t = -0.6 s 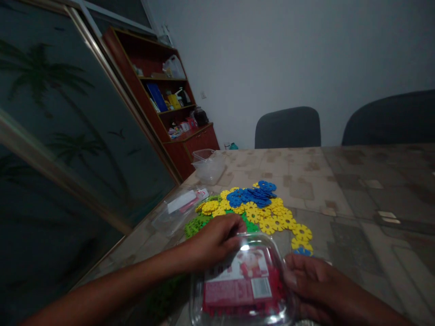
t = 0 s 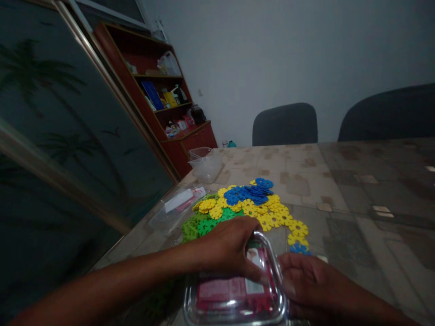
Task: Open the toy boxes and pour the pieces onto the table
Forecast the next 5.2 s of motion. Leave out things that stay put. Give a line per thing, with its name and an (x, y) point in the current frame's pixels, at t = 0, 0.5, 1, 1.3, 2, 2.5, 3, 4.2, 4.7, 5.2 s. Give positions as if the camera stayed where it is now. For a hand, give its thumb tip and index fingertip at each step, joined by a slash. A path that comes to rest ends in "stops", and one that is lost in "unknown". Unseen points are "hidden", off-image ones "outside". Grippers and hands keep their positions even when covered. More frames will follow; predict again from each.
clear plastic box of red toy pieces: (235, 284) (236, 275) (239, 272) (237, 272) (246, 250) (249, 243) (247, 237) (235, 229) (235, 223) hidden
left hand: (273, 291)/(262, 242) (271, 301)/(268, 225) (271, 290)/(266, 217) (265, 296)/(270, 221) (220, 293)/(220, 207) (250, 267)/(211, 202) (253, 251)/(221, 202) unknown
right hand: (286, 284)/(275, 278) (284, 284)/(279, 288) (280, 262)/(283, 270) (278, 263)/(278, 274) (288, 248)/(286, 248) (276, 259)/(269, 239) (265, 235)/(255, 224) (237, 215)/(231, 205) (236, 207)/(230, 198) (238, 202)/(232, 202)

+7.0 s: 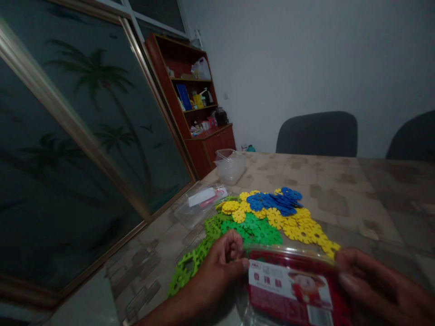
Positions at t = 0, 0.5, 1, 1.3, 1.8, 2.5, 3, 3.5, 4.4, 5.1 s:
clear plastic box of red toy pieces: (291, 292) (292, 292) (284, 300) (271, 300) (270, 304) (286, 301) (283, 295) (297, 293) (310, 312) (283, 295)
left hand: (253, 265)/(237, 258) (256, 258)/(237, 257) (263, 276)/(246, 270) (267, 278)/(249, 268) (282, 276)/(251, 273) (271, 275)/(255, 261) (267, 261)/(251, 260) (260, 260)/(252, 249) (311, 284)/(310, 279) (317, 285)/(295, 258)

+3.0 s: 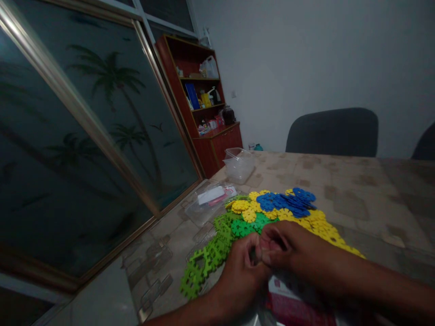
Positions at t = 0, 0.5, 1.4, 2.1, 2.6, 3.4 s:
clear plastic box of red toy pieces: (299, 299) (314, 297) (330, 319) (299, 298) (298, 299) (295, 279)
left hand: (281, 263)/(263, 261) (273, 262)/(265, 250) (329, 289)/(328, 285) (336, 291)/(312, 261) (336, 290)/(308, 261) (299, 245)/(294, 238)
right hand: (267, 258)/(268, 260) (347, 274)/(351, 287) (370, 307)/(359, 308) (361, 310)/(351, 307) (356, 297)/(360, 313) (343, 255)/(334, 266)

